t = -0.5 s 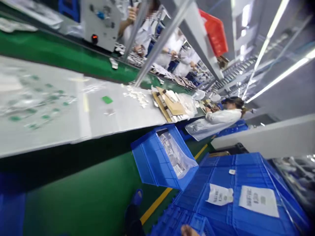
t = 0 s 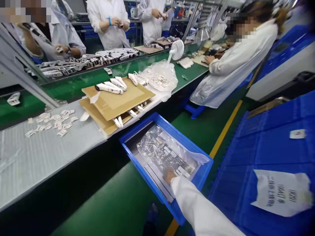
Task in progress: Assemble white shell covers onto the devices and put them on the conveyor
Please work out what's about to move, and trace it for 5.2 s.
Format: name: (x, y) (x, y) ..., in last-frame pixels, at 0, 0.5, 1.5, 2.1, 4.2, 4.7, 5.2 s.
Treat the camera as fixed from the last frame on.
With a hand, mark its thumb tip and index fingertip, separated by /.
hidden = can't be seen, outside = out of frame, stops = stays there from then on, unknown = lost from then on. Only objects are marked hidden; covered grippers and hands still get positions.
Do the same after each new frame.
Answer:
white foam liner sheet: (190, 152) (189, 155) (167, 150) (170, 175) hidden hidden (188, 178)
stack of dark flat panels in clear plastic: (160, 157) (166, 157) (162, 149) (157, 168) hidden hidden (164, 169)
left hand: (116, 182)/(118, 173) (146, 135)/(142, 134) (147, 145)/(154, 141) (157, 139)/(157, 140) (158, 140)/(156, 137) (155, 147)/(155, 144) (160, 155)/(160, 154)
right hand: (164, 171)/(166, 167) (169, 183)/(167, 173) (172, 143)/(168, 142) (189, 168)/(182, 167) unknown

